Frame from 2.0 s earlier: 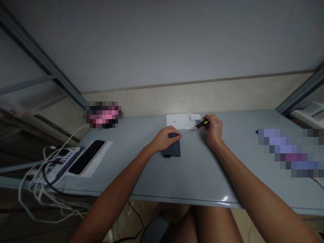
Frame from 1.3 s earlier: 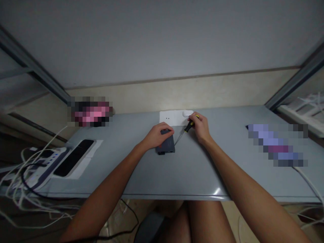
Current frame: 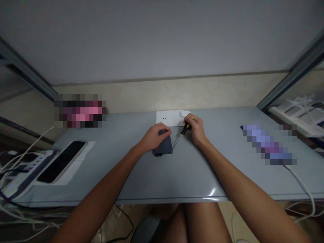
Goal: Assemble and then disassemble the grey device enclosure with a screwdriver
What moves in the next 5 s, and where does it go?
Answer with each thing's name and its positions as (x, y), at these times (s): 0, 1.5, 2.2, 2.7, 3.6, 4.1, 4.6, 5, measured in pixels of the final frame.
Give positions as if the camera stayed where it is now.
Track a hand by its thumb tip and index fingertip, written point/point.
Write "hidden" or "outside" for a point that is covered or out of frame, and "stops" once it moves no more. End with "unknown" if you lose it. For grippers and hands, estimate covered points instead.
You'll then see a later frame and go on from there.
black and yellow screwdriver: (184, 130) (187, 120) (189, 121) (189, 121) (185, 120) (191, 120) (184, 119) (189, 118)
dark grey enclosure cover: (163, 144) (164, 144) (164, 144) (166, 144) (180, 139) (181, 138) (181, 140) (190, 138)
left hand: (171, 132)/(171, 134) (161, 120)/(161, 122) (165, 121)/(165, 123) (167, 138)/(169, 132) (179, 143)/(180, 131) (182, 147)/(181, 134) (185, 153)/(187, 137) (180, 153)/(184, 134)
right hand: (185, 119)/(185, 124) (196, 112)/(194, 115) (195, 112)/(193, 116) (196, 112)/(194, 116) (193, 111)/(190, 116) (198, 114)/(196, 117) (193, 108)/(189, 115) (202, 107)/(197, 115)

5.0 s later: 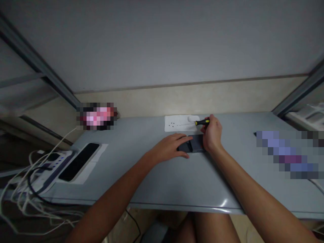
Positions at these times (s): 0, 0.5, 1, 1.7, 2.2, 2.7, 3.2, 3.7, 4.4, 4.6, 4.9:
black and yellow screwdriver: (198, 123) (200, 123) (203, 128) (201, 128) (204, 129) (204, 129) (202, 131) (201, 132) stops
dark grey enclosure cover: (199, 143) (206, 142) (207, 142) (208, 146) stops
left hand: (189, 158)/(193, 139) (185, 153)/(190, 141) (190, 151)/(192, 141) (189, 152)/(193, 142) (187, 150)/(190, 136) (181, 143)/(186, 134) (189, 146)/(192, 139) (193, 150)/(191, 142) (193, 150)/(189, 145) (192, 150)/(188, 144) (192, 150)/(189, 142)
right hand: (211, 113)/(206, 120) (211, 114)/(208, 119) (209, 118)/(207, 121) (206, 118)/(205, 122) (211, 114)/(211, 122) (208, 116)/(208, 123) (205, 117)/(207, 124) (206, 119)/(207, 126) stops

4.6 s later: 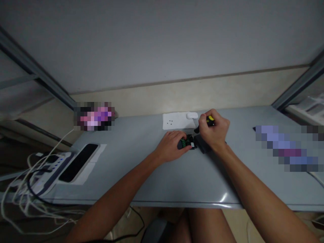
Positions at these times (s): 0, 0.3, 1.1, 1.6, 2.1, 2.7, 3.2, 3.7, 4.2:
black and yellow screwdriver: (197, 130) (198, 130) (198, 127) (195, 124) (196, 124) stops
right hand: (202, 116)/(204, 123) (202, 116)/(205, 124) (199, 113)/(202, 110) (198, 112)/(193, 109) (193, 115)/(196, 112) (194, 115)/(197, 112) (196, 114)/(198, 111) (201, 111)/(199, 111) (205, 109)/(203, 111)

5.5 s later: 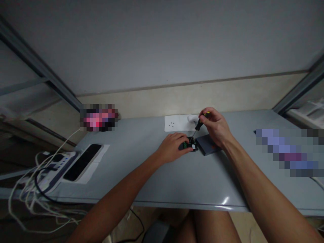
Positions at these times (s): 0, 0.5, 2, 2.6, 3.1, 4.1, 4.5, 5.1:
right hand: (198, 118)/(203, 115) (200, 117)/(204, 116) (202, 115)/(200, 113) (200, 116)/(201, 116) (205, 113)/(202, 116) (202, 114)/(200, 115) stops

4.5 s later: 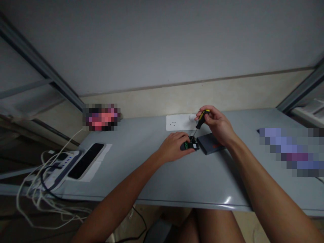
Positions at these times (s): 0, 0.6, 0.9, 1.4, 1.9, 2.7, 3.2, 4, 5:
right hand: (202, 114)/(200, 110) (204, 115)/(204, 113) (202, 117)/(204, 112) (205, 118)/(206, 113) (206, 113)/(206, 112) (211, 106)/(203, 112) (214, 103)/(206, 115) (212, 105)/(207, 113) (215, 101)/(208, 112)

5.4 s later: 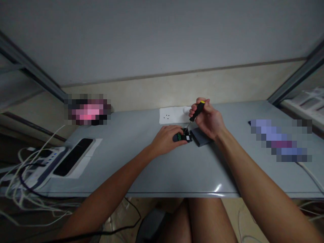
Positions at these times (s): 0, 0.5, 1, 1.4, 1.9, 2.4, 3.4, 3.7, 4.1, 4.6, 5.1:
left hand: (187, 143)/(183, 137) (187, 143)/(183, 137) (187, 143)/(184, 137) (187, 143)/(183, 137) (187, 143)/(183, 137) (187, 143)/(183, 137) (187, 143)/(182, 137) (187, 143)/(182, 136) (187, 142)/(183, 134) (187, 143)/(184, 133) (183, 135)/(183, 133)
right hand: (206, 93)/(200, 103) (204, 95)/(204, 103) (209, 91)/(202, 103) (203, 94)/(198, 103) (202, 95)/(201, 104) (206, 93)/(199, 104) (202, 93)/(193, 105) (208, 91)/(198, 106) (205, 92)/(197, 108) (206, 91)/(200, 106) (209, 89)/(202, 105)

